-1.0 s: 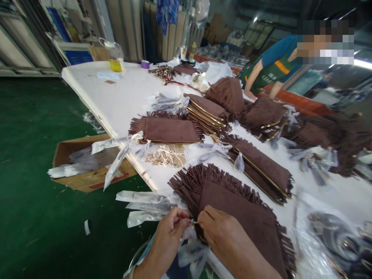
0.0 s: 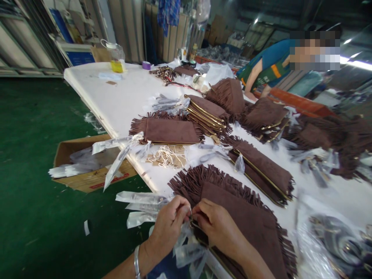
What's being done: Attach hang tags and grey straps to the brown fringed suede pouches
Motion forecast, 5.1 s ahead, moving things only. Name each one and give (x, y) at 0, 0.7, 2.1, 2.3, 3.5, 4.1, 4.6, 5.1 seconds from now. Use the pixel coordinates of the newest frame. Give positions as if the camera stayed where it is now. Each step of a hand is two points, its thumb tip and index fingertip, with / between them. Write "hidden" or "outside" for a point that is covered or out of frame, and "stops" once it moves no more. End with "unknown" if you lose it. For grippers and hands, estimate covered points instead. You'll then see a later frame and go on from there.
brown fringed suede pouch: (239, 215) (239, 215) (239, 215) (239, 215) (233, 226) (241, 221) (250, 219) (250, 220)
kraft hang tag with string: hidden (206, 234) hidden (201, 228) (167, 215) (179, 213) (189, 210) (187, 178)
grey strap in plastic sleeve: (144, 199) (144, 199) (144, 199) (144, 199) (147, 203) (175, 166) (179, 174) (176, 161)
left hand: (188, 206)/(189, 212) (192, 216)/(190, 219) unknown
right hand: (200, 216)/(193, 219) (205, 211)/(200, 213) unknown

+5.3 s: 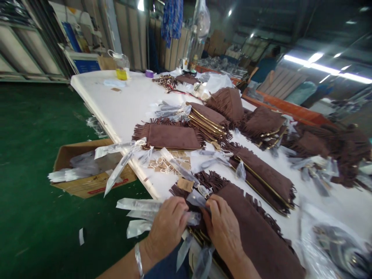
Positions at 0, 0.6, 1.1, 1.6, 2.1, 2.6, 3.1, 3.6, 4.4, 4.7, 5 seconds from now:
kraft hang tag with string: hidden hidden (187, 158) (201, 153) (204, 166) (231, 217) (228, 221) (228, 212) stops
grey strap in plastic sleeve: (142, 205) (142, 206) (141, 207) (141, 207) (141, 207) (141, 207) (147, 208) (145, 207) (149, 209) stops
left hand: (187, 214)/(190, 207) (191, 221)/(187, 218) (185, 176)/(187, 170) (183, 177)/(185, 172) (205, 186)/(203, 182) (211, 240)/(212, 249) (197, 229)/(195, 237) (187, 225)/(190, 225) (190, 229)/(196, 233) (195, 229)/(193, 229) (196, 232)/(197, 225)
right hand: (206, 210)/(205, 208) (194, 160)/(192, 162) (188, 158)/(188, 160) (207, 149)/(206, 153) (212, 161)/(210, 163) (234, 223)/(233, 211) (214, 238)/(212, 245) (210, 219)/(209, 222) (210, 222)/(206, 224) (210, 223)/(207, 224) (209, 223)/(207, 227)

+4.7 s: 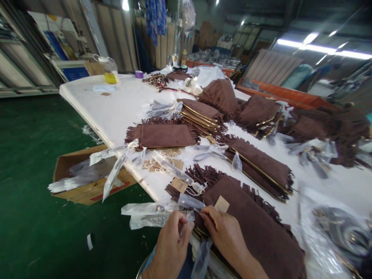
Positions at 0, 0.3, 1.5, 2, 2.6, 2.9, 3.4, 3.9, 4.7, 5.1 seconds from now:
left hand: (190, 225)/(188, 225) (191, 227)/(193, 220) (188, 223)/(184, 231) (189, 232)/(189, 232) (189, 220)/(189, 216) (187, 220)/(194, 216) (184, 209)/(184, 211) (185, 215)/(185, 213) (190, 212)/(190, 215) (193, 212)/(192, 218)
right hand: (205, 217)/(203, 219) (203, 217)/(202, 222) (203, 219)/(200, 222) (200, 220)/(195, 222) (201, 219)/(192, 222) (200, 219)/(193, 222) (195, 216)/(189, 218) (195, 212)/(194, 220) (197, 213)/(194, 219) (198, 215)/(193, 214)

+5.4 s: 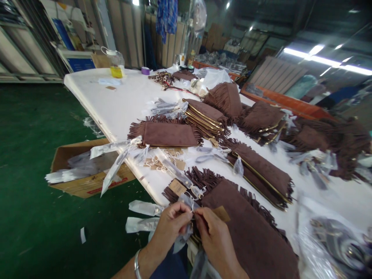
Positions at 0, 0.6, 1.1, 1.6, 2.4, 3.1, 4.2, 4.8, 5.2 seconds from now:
brown fringed suede pouch: (248, 222) (248, 222) (248, 222) (248, 222) (245, 226) (250, 222) (241, 206) (239, 203) (239, 203)
brown fringed suede pouch: (208, 238) (208, 238) (208, 238) (208, 238) (208, 238) (221, 221) (199, 207) (221, 219) (221, 219)
kraft hang tag with string: (221, 214) (211, 224) (188, 211) (167, 201) (151, 217) hidden hidden (170, 192) (170, 192)
grey strap in plastic sleeve: (146, 208) (144, 208) (143, 209) (140, 207) (145, 207) (156, 195) (162, 179) hidden hidden
left hand: (192, 213)/(190, 220) (186, 215)/(193, 216) (199, 241)/(204, 229) (171, 202)/(172, 202) (178, 232)/(186, 230) (202, 205)/(207, 204) (179, 201)/(186, 195) (173, 172)/(178, 166) (176, 167)/(176, 160)
right hand: (199, 216)/(193, 219) (213, 221)/(213, 223) (192, 227)/(184, 225) (205, 223)/(203, 222) (215, 200)/(206, 199) (224, 203)/(219, 192) (209, 209)/(203, 195) (182, 165)/(182, 161) (182, 162)/(183, 163)

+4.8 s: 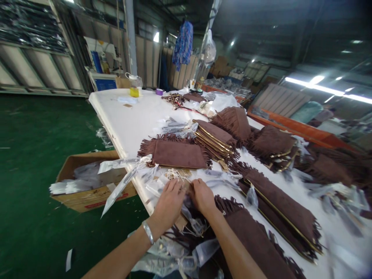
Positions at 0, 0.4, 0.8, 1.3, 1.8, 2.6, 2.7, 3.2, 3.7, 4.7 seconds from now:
kraft hang tag with string: hidden (191, 187) (216, 195) (240, 244) (224, 209) (253, 253) (264, 268) outside outside outside
grey strap in plastic sleeve: (163, 248) (163, 248) (163, 248) (163, 248) (163, 248) (163, 248) (163, 248) (163, 248) (163, 248) outside
left hand: (182, 199)/(188, 191) (186, 194)/(186, 184) (184, 189)/(189, 184) (186, 193)/(192, 187) (195, 191)/(195, 193) (219, 212)/(224, 211) (212, 215)/(217, 215) (219, 256)/(223, 242) (201, 229)/(204, 230) (191, 277)/(195, 270)
right hand: (191, 190)/(191, 186) (192, 188)/(192, 189) (220, 192)/(218, 186) (251, 243)/(244, 234) (238, 204)/(229, 197) (265, 252)/(256, 239) (276, 267)/(265, 252) outside/(280, 267) (236, 258)/(234, 262) (216, 263)/(213, 271)

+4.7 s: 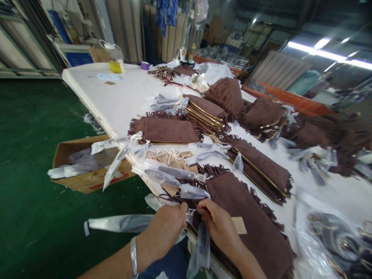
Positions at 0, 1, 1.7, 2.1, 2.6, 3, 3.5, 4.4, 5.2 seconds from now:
kraft hang tag with string: (239, 226) (238, 225) (235, 225) (235, 225) (234, 225) (234, 225) hidden hidden (190, 234)
grey strap in plastic sleeve: (122, 224) (115, 258) (113, 263) (158, 250) (148, 226) (142, 211) (142, 219) (141, 219) (136, 219)
left hand: (183, 221)/(186, 217) (185, 218)/(184, 224) (186, 219)/(185, 221) (191, 218)/(189, 219) unknown
right hand: (203, 209)/(200, 215) (203, 211)/(200, 215) (198, 216)/(194, 221) (195, 216)/(191, 220) (193, 216)/(190, 219) (199, 217)/(191, 214) (194, 213)/(186, 209) (193, 208)/(191, 213) (194, 225)/(190, 212)

